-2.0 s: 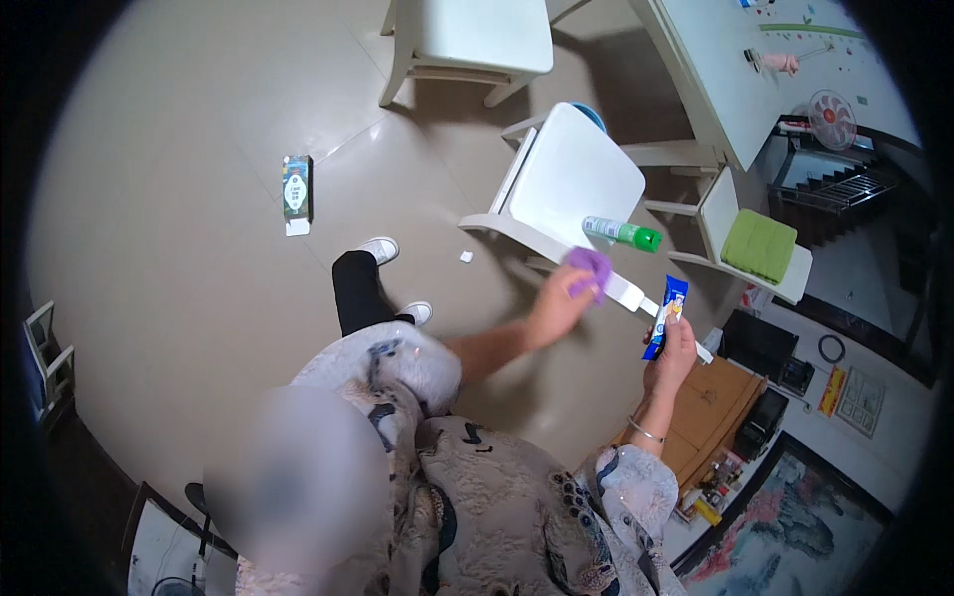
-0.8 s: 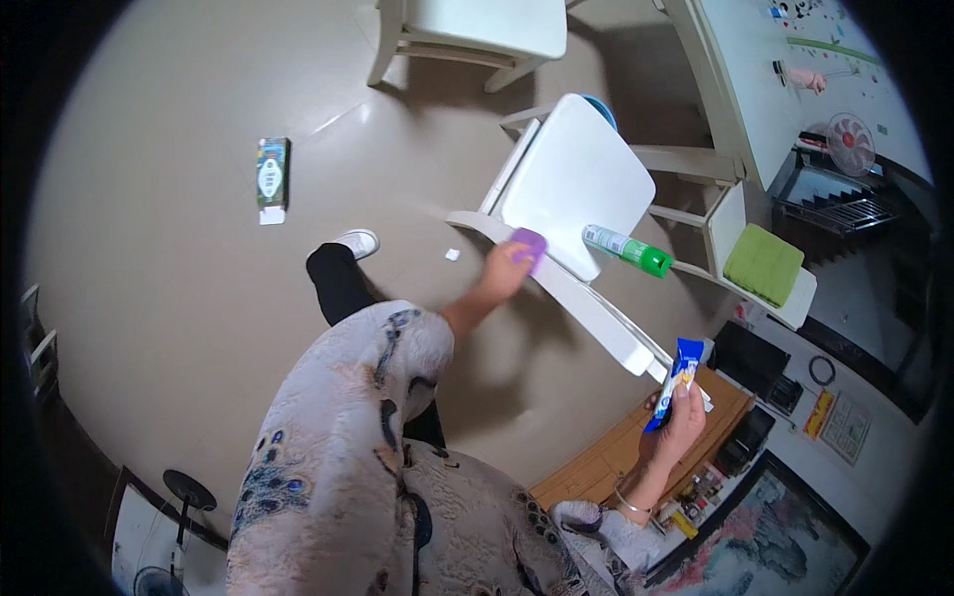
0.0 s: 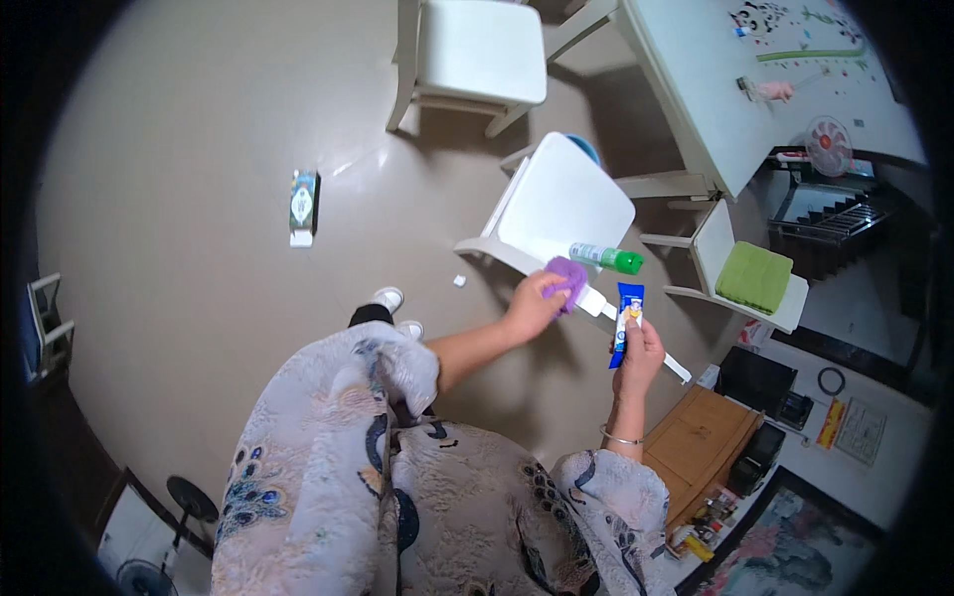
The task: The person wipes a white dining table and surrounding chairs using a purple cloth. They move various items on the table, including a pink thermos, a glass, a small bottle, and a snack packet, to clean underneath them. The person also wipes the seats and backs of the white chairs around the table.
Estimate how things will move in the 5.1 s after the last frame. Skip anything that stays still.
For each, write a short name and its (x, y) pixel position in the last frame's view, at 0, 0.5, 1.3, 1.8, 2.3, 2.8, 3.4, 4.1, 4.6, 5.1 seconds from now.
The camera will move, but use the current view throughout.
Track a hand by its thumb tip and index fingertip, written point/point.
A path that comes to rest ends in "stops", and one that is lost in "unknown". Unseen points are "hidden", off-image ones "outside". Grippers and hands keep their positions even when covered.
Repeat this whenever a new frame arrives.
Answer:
purple cloth: (565, 280) (560, 280) (576, 293) (680, 354) (675, 364) (653, 363) (625, 362) (620, 353) (627, 341) (667, 305)
blue snack packet: (626, 323) (644, 336) (694, 385) (712, 369) (712, 353) (723, 345) (717, 310) (716, 263) (730, 259) (744, 259)
left hand: (565, 293)/(563, 281) (562, 281)/(559, 271) (589, 288)/(582, 279) (674, 363)/(680, 356) (669, 373)/(676, 365) (647, 370)/(659, 365) (624, 365)/(625, 361) (625, 352)/(618, 357) (631, 337)/(626, 338) (665, 319)/(654, 305)
right hand: (633, 320)/(628, 314) (652, 334)/(643, 326) (699, 384)/(690, 378) (716, 366)/(707, 364) (717, 348)/(709, 348) (725, 340)/(717, 340) (723, 304)/(714, 306) (724, 266)/(717, 269) (742, 265)/(735, 267) (753, 258)/(746, 260)

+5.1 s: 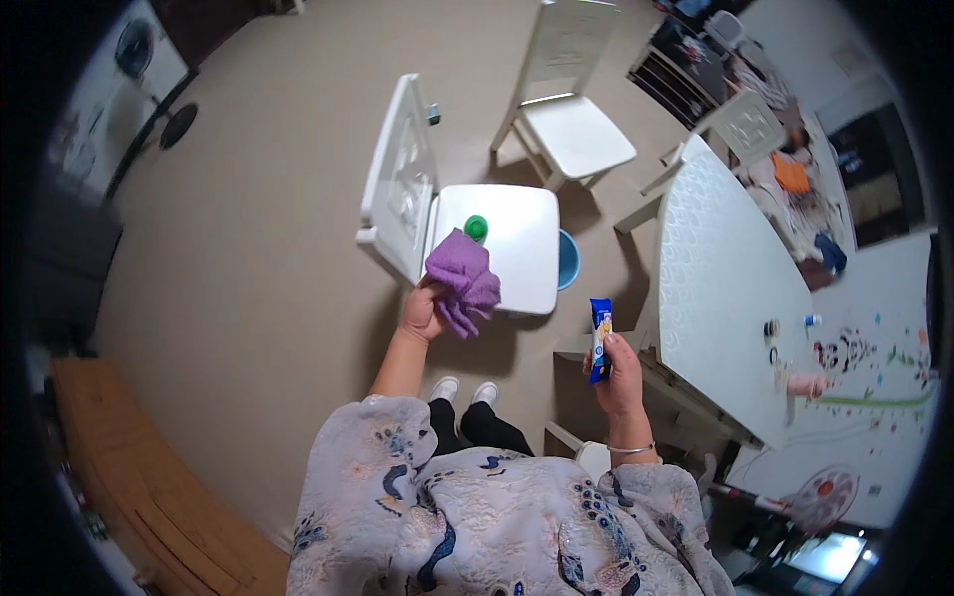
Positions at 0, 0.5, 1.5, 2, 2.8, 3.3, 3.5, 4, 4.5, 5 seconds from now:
purple cloth: (462, 280) (655, 286) (655, 227) (723, 307) (687, 273) (724, 346) (717, 340) (662, 314) (717, 396) (765, 431)
blue snack packet: (599, 340) (677, 384) (715, 389) (738, 400) (758, 385) stops
left hand: (444, 280)/(451, 259) (649, 292)/(654, 292) (656, 256)/(659, 232) (712, 332)/(725, 320) (683, 305)/(690, 284) (707, 370)/(718, 350) (685, 357)/(698, 345) (566, 320)/(562, 304) (640, 313)/(640, 301) (739, 386)/(740, 374)
right hand: (610, 335)/(599, 335) (687, 383)/(678, 379) (719, 391)/(712, 387) (742, 403)/(736, 400) (739, 397)/(743, 396) (732, 368)/(733, 357) (708, 354)/(714, 336) (647, 334)/(657, 309) (711, 413)/(716, 401) (763, 435)/(767, 430)

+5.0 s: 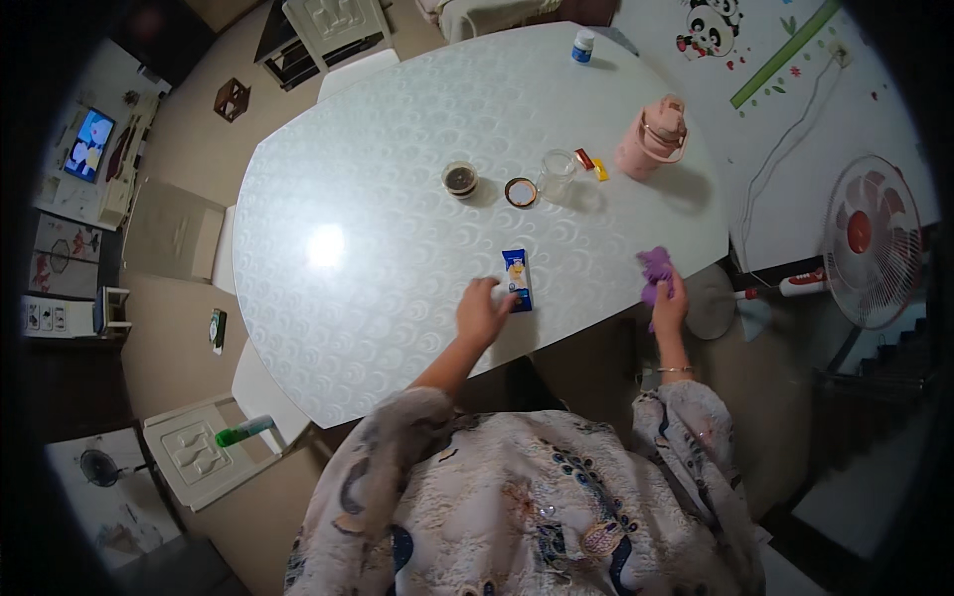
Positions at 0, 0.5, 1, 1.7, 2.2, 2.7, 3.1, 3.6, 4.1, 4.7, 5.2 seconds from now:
purple cloth: (656, 271) (495, 267) (436, 246) (395, 290) (545, 262) (479, 340) (629, 235) (638, 244) (634, 236) (634, 235) (630, 227)
blue snack packet: (517, 280) (391, 298) (351, 348) (305, 349) (316, 299) stops
small glass and metal tea infuser cup: (459, 180) (459, 180) (459, 180) (459, 180) (459, 180) (459, 180) (459, 180) (459, 180) (446, 173) (376, 164) (372, 162)
left hand: (506, 298)/(493, 283) (398, 309)/(378, 294) (364, 355)/(344, 348) (319, 359)/(302, 352) (326, 308)/(311, 303) (350, 326)/(340, 319) (423, 300)/(413, 285) (473, 231)/(433, 216) (464, 195)/(407, 195) (392, 187)/(340, 188) (533, 221)/(502, 173)
right hand: (657, 282)/(661, 265) (490, 295)/(482, 268) (432, 279)/(424, 247) (395, 320)/(378, 296) (535, 292)/(534, 261) (484, 369)/(472, 344) (612, 258)/(624, 232) (632, 279)/(632, 246) (632, 270)/(631, 237) (630, 269)/(631, 236) (624, 259)/(626, 227)

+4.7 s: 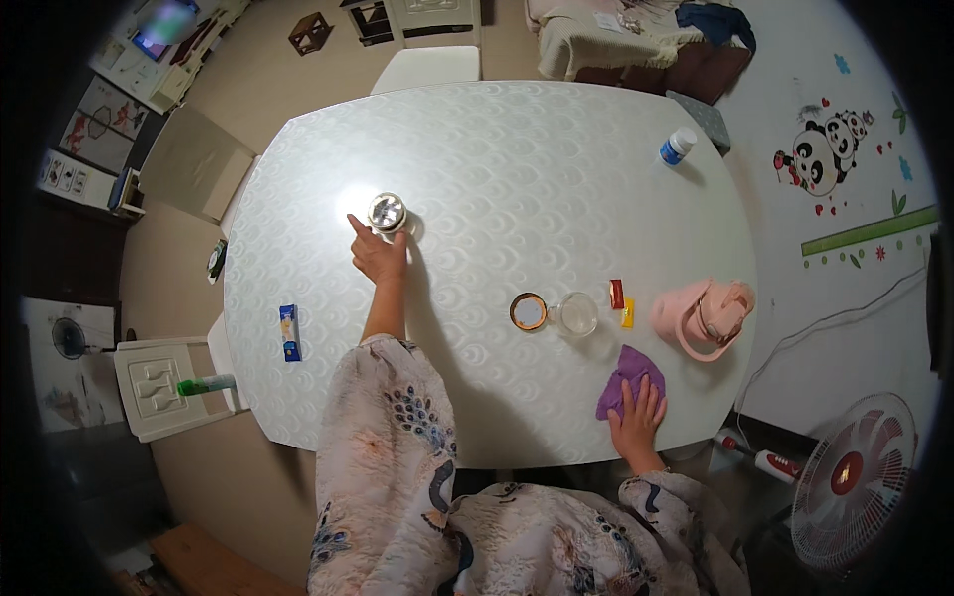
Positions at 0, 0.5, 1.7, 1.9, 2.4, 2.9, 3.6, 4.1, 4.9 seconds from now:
purple cloth: (630, 383) (631, 376) (627, 375) (626, 374) (554, 316) (498, 291) (497, 390) (641, 372) (640, 368)
round copper-rimmed lid: (528, 311) (531, 310) (433, 234) stops
clear glass jar: (575, 314) (575, 314) (553, 309) (437, 284) (383, 249) stops
left hand: (403, 234)/(347, 218) (531, 337)/(519, 278) (554, 327)/(528, 284) (460, 297)/(416, 271) (404, 267)/(355, 246) (397, 333)/(370, 308) (401, 368)/(391, 343) (578, 320)/(574, 299) (612, 315)/(611, 290)
right hand: (611, 414)/(627, 384) (609, 403)/(626, 374) (604, 402)/(623, 371) (604, 401)/(622, 371) (531, 343)/(546, 304) (480, 317)/(476, 284) (485, 406)/(484, 374) (608, 392)/(631, 362) (607, 399)/(621, 364)

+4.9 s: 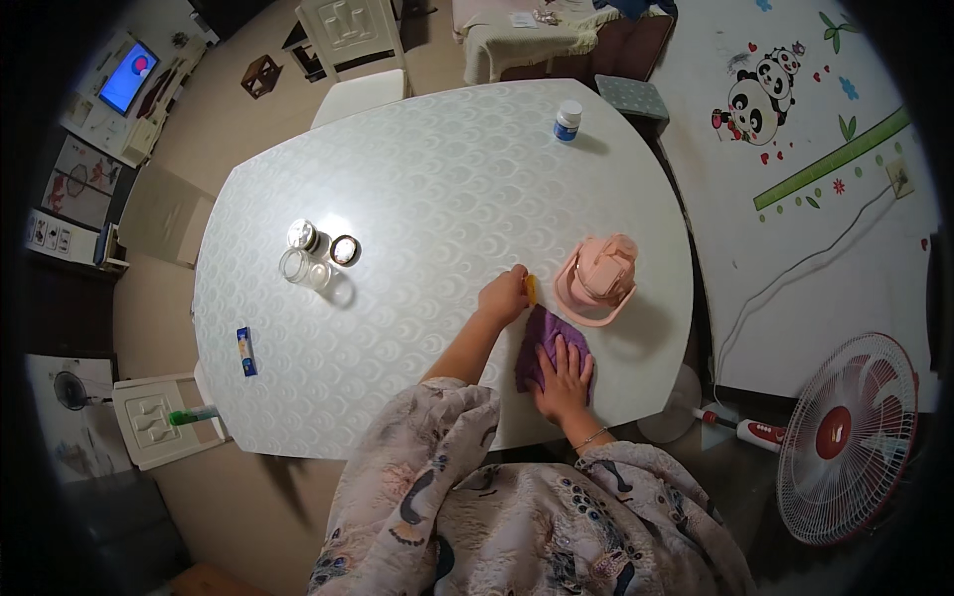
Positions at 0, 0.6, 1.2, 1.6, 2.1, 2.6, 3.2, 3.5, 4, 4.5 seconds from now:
purple cloth: (553, 347) (503, 332) (456, 296) (459, 317) (464, 221) (442, 359) (578, 359) stops
small red and yellow candy packets: (529, 288) (386, 286) (389, 290) (393, 229) (381, 224) stops
pink thermos: (598, 277) (598, 277) (598, 277) (598, 277) (598, 277) (598, 277) (598, 277) (589, 281) (382, 257) (373, 263)
left hand: (527, 299)/(523, 275) (395, 285)/(387, 277) (399, 292)/(398, 287) (395, 231)/(392, 225) (378, 287)/(372, 273) (378, 325)/(377, 315) (519, 329)/(508, 289) (582, 298)/(569, 256) (408, 283)/(379, 246) (379, 323)/(362, 288)
right hand: (533, 383)/(541, 347) (503, 354)/(512, 317) (483, 326)/(493, 289) (478, 356)/(490, 319) (471, 252)/(484, 219) (453, 388)/(448, 354) (590, 331)/(615, 298) (577, 306)/(590, 268) (401, 291)/(422, 235) (466, 325)/(477, 278)

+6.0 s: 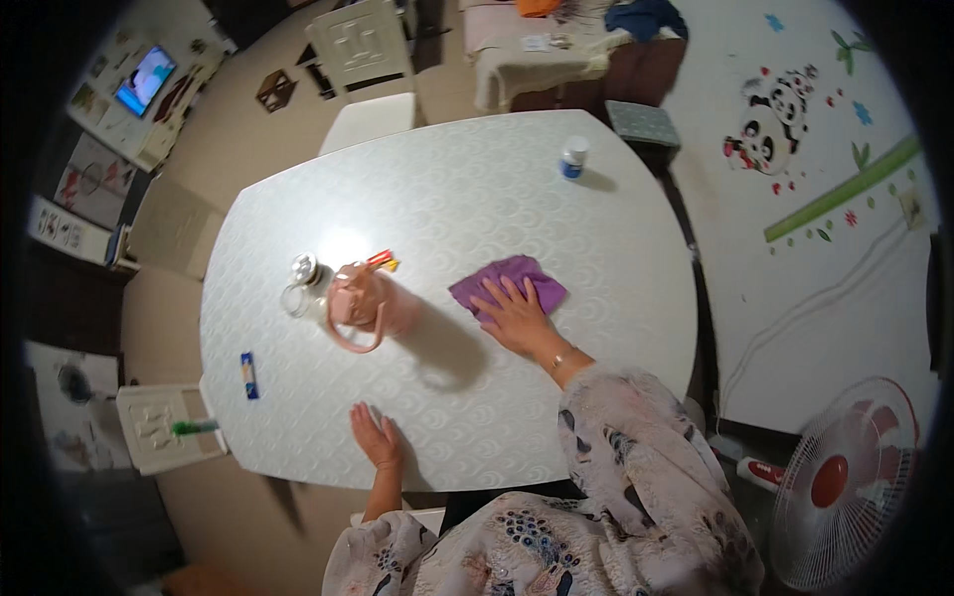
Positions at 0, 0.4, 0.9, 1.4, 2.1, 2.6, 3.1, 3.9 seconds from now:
purple cloth: (508, 289) (661, 235) (626, 292) (678, 366) (566, 421) (619, 423) (617, 403) (517, 459)
left hand: (386, 419)/(363, 403) (386, 419)/(363, 404) (381, 418)/(361, 403) (382, 413)/(360, 397) (383, 405)/(363, 388) (393, 417)/(375, 399) (622, 404)/(626, 371) (511, 459)/(505, 428)
right hand: (487, 315)/(480, 286) (625, 236)/(637, 215) (588, 314)/(592, 285) (647, 373)/(660, 345) (526, 425)/(536, 394) (569, 416)/(581, 387) (701, 459)/(706, 440) (668, 453)/(664, 437)

